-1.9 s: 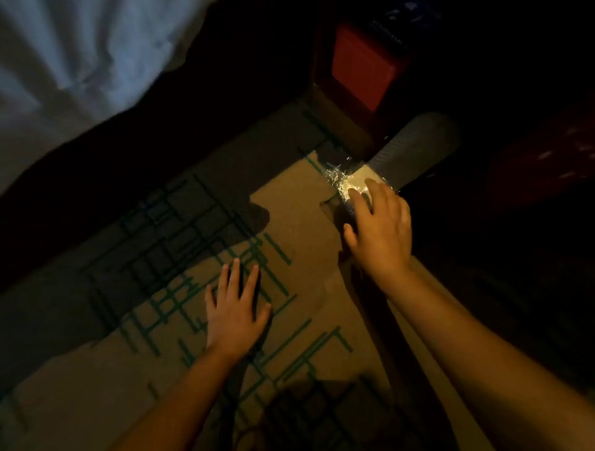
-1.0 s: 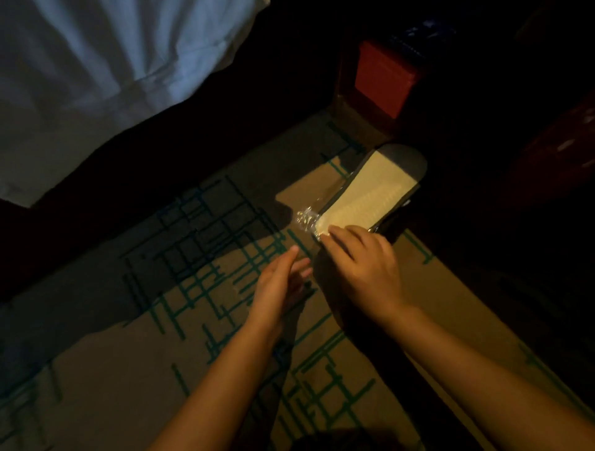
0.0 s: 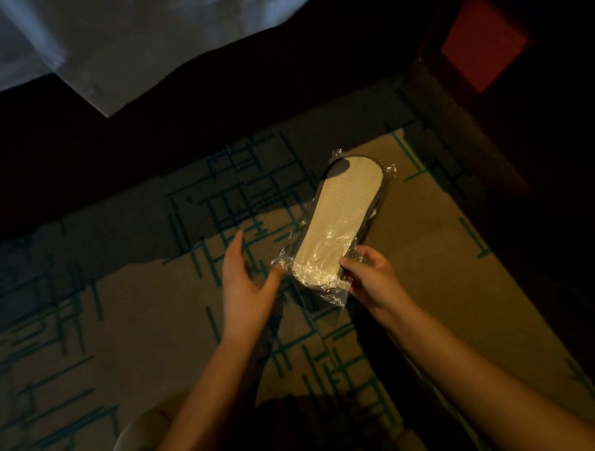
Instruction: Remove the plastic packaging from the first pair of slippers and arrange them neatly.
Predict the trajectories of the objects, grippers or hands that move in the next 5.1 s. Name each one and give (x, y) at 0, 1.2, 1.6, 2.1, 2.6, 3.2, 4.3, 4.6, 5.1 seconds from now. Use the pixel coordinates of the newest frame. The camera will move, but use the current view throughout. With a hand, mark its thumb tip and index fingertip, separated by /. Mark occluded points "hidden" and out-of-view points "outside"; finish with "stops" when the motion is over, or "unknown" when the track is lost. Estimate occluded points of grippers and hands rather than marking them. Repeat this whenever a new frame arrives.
white slipper with grey trim: (338, 219) (317, 211) (267, 236) (247, 241) (285, 252) (306, 287) (304, 279) (301, 279) (291, 275)
clear plastic bag: (336, 228) (319, 225) (272, 247) (255, 251) (190, 235) (156, 266) (91, 265) (95, 268) (95, 268)
left hand: (278, 261)/(243, 227) (250, 260)/(257, 260) (271, 270)/(275, 269) (267, 272)/(267, 263) (224, 262)/(221, 257) (201, 286)/(199, 285) (193, 318)/(175, 281) (280, 323)/(265, 301) (298, 300)/(297, 291)
right hand: (339, 260)/(346, 246) (344, 259)/(339, 239) (346, 247)/(350, 226) (314, 274)/(318, 253) (363, 266)/(356, 250) (328, 316)/(311, 260) (334, 316)/(329, 256) (325, 321)/(328, 259) (303, 327)/(315, 271)

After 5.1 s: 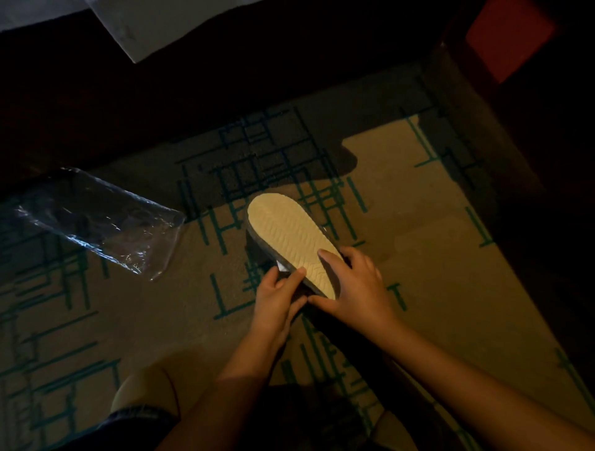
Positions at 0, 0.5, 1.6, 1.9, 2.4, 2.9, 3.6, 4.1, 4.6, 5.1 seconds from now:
white slipper with grey trim: (297, 246) (350, 231) (329, 207) (348, 235) (384, 275) (342, 250) (326, 211) (285, 235) (291, 230) (312, 222)
white slipper with grey trim: (277, 260) (301, 263) (353, 227) (365, 272) (343, 271) (306, 246) (280, 237) (234, 250) (234, 252) (262, 245)
left hand: (303, 271)/(302, 262) (290, 276)/(293, 271) (299, 254)/(297, 241) (305, 249)/(310, 236) (327, 310)/(320, 299) (299, 291)/(300, 281) (286, 265)/(283, 260) (220, 298)/(220, 288) (270, 317)/(248, 268) (288, 323)/(273, 279)
right hand: (307, 296)/(321, 245) (370, 244)/(369, 239) (369, 239)/(404, 208) (336, 248)/(326, 227) (349, 221)/(354, 224) (348, 250)/(346, 249) (355, 243)/(353, 228) (291, 292)/(283, 260) (300, 307)/(285, 254) (339, 303)/(319, 261)

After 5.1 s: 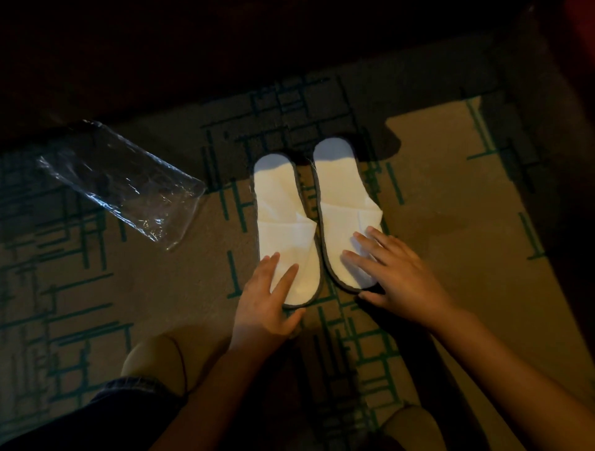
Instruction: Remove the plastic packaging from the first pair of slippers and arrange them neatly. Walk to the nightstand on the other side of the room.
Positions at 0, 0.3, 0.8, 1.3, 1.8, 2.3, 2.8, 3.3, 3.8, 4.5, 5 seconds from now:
white slipper with grey trim: (345, 212) (342, 209) (342, 171) (344, 158) (340, 144) stops
white slipper with grey trim: (285, 229) (285, 224) (283, 181) (282, 172) (280, 160) stops
left hand: (302, 313)/(292, 265) (298, 307)/(291, 268) (298, 258)/(290, 223) (295, 249)/(287, 221) (295, 236)/(286, 209) (294, 236)/(285, 209) (296, 258)/(288, 241) unknown
right hand: (360, 300)/(344, 253) (370, 300)/(351, 260) (361, 245)/(346, 210) (359, 238)/(350, 213) (356, 217)/(347, 195) (356, 220)/(348, 196) (371, 239)/(380, 232) unknown

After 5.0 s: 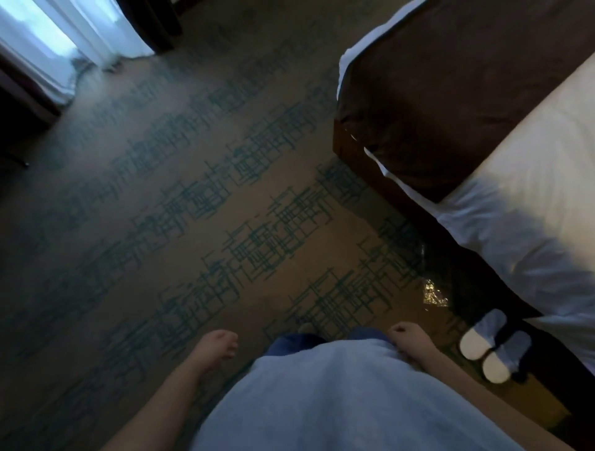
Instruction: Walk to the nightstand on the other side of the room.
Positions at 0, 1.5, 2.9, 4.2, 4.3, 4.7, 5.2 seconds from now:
left hand: (233, 336)/(239, 339) (171, 27)/(177, 31) outside outside outside outside outside
right hand: (393, 338)/(388, 342) (253, 77)/(252, 85) outside outside outside outside outside

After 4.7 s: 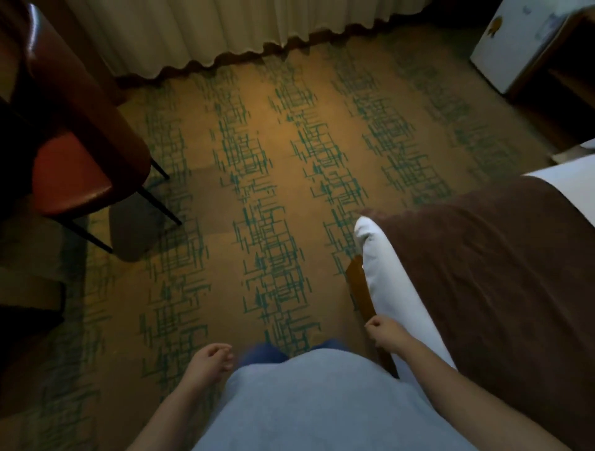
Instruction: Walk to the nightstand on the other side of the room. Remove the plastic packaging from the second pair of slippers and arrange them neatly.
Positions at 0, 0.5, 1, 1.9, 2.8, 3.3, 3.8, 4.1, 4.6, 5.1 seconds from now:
left hand: (224, 351)/(232, 351) (218, 205)/(224, 207) (251, 108)/(254, 110) (374, 40)/(375, 43) (498, 24)/(500, 28) (545, 15)/(546, 17) (586, 16)/(584, 21) (576, 51)/(568, 59) (529, 118)/(530, 121) (515, 146)/(518, 145)
right hand: (371, 328)/(370, 336) (333, 210)/(328, 218) (333, 170)/(327, 173) (434, 86)/(426, 92) (554, 75)/(543, 79) (589, 65)/(586, 62) (591, 73)/outside outside/(594, 94) (553, 144)/(554, 149) (538, 163)/(550, 159)

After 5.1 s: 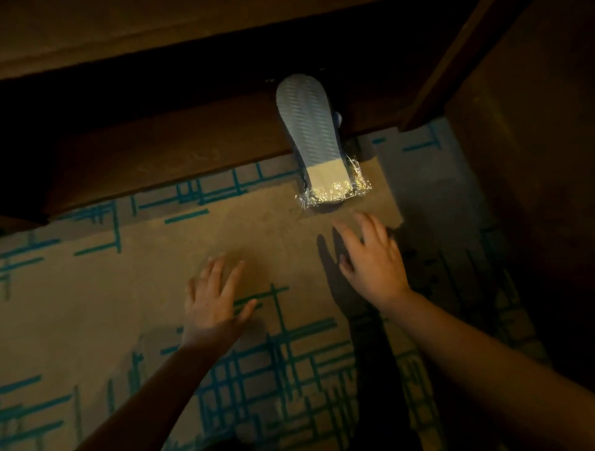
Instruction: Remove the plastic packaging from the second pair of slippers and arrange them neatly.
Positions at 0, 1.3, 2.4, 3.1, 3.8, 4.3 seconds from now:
pair of white slippers in plastic wrap: (316, 139) (281, 245) (284, 262) (269, 285) (249, 280) (235, 296)
left hand: (253, 302)/(238, 269) (258, 325)/(240, 270) (269, 386)/(275, 376) (261, 309)/(263, 307) (242, 308)/(234, 301) (249, 327)/(240, 330)
right hand: (342, 263)/(336, 224) (326, 330)/(302, 300) (309, 318)/(291, 299) (327, 351)/(289, 329) (306, 306)/(299, 294) (289, 306)/(280, 279)

